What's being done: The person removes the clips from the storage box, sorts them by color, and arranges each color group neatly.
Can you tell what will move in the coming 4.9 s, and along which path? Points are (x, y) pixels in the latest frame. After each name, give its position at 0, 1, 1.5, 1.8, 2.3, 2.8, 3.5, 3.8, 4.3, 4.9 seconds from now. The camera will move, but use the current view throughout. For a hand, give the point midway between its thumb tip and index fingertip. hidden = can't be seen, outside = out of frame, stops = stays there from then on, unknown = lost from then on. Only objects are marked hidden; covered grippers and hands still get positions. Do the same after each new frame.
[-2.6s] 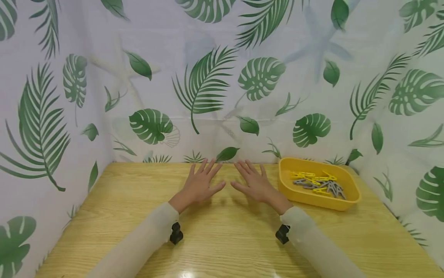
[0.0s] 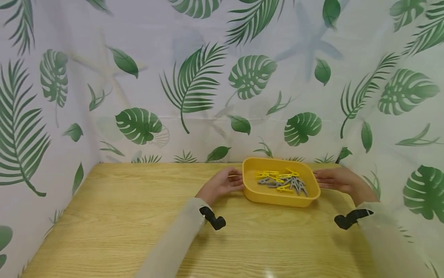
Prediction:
yellow plastic storage box: (280, 182) (244, 176) stops
gray clothespin: (266, 181) (232, 177) (229, 177) (229, 177) (233, 176) (235, 176) (237, 175) (238, 175) (227, 159) (167, 153)
gray clothespin: hidden (239, 180) (237, 180) (237, 180) (230, 177) stops
left hand: (245, 170) (215, 171) (215, 170) (214, 166) (239, 169) (242, 174) (240, 172) (238, 169) (225, 159) (172, 154)
right hand: (313, 170) (277, 164) (275, 164) stops

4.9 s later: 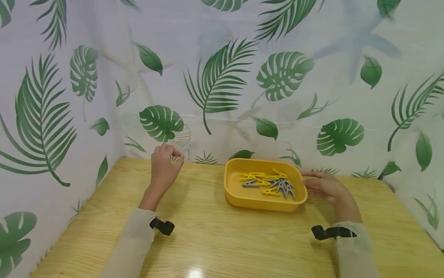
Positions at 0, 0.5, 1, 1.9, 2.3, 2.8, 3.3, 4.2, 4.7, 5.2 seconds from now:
gray clothespin: (186, 154) (164, 157) (154, 165) (151, 173) stops
left hand: (192, 155) (171, 160) (160, 167) (158, 172) (165, 163) (215, 159) (255, 172) (258, 180) (261, 182) (258, 185)

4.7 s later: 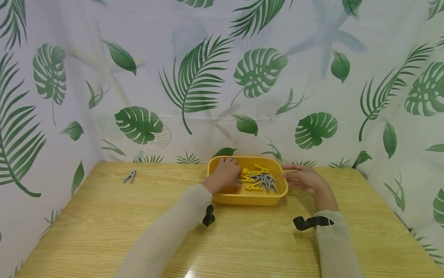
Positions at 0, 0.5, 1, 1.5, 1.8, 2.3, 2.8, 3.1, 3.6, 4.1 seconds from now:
gray clothespin: (239, 181) (237, 182) (231, 176) (224, 163) (203, 153) (158, 163) (143, 173) (139, 176) stops
left hand: (244, 178) (242, 181) (238, 175) (229, 162) (209, 154) (168, 163) (155, 172) (150, 174) (148, 177) (149, 178)

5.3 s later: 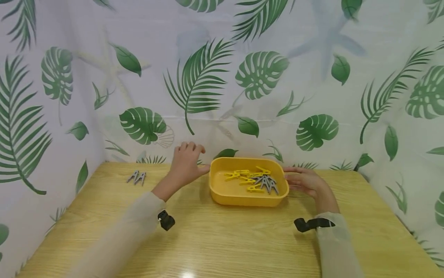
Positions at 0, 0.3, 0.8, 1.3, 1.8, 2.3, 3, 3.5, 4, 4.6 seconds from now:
gray clothespin: (263, 181) (263, 181) (263, 181) (263, 181) (264, 182) (262, 182) (266, 178) (269, 164) (232, 146) (172, 165)
left hand: (215, 158) (252, 165) (267, 178) (266, 184) (263, 185) (262, 184) (265, 174) (266, 161) (232, 149) (179, 164)

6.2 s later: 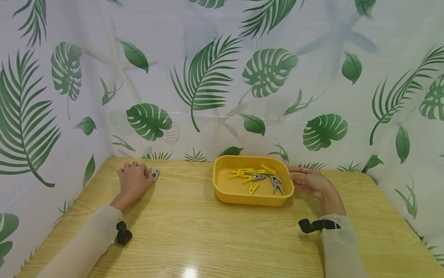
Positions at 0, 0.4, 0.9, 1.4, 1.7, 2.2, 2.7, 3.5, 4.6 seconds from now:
left hand: (162, 174) (164, 171) (161, 175) (163, 175) (165, 173) (196, 160) (258, 169) (278, 185) (275, 187)

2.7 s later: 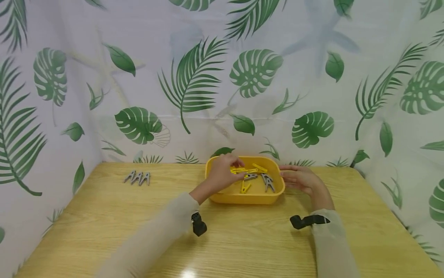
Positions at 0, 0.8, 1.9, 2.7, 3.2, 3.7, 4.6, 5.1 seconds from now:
gray clothespin: (267, 180) (267, 180) (266, 179) (259, 178) (252, 176) (240, 165) (173, 156) (158, 167)
left hand: (249, 168) (270, 183) (267, 185) (259, 180) (250, 175) (237, 161) (176, 156) (163, 166)

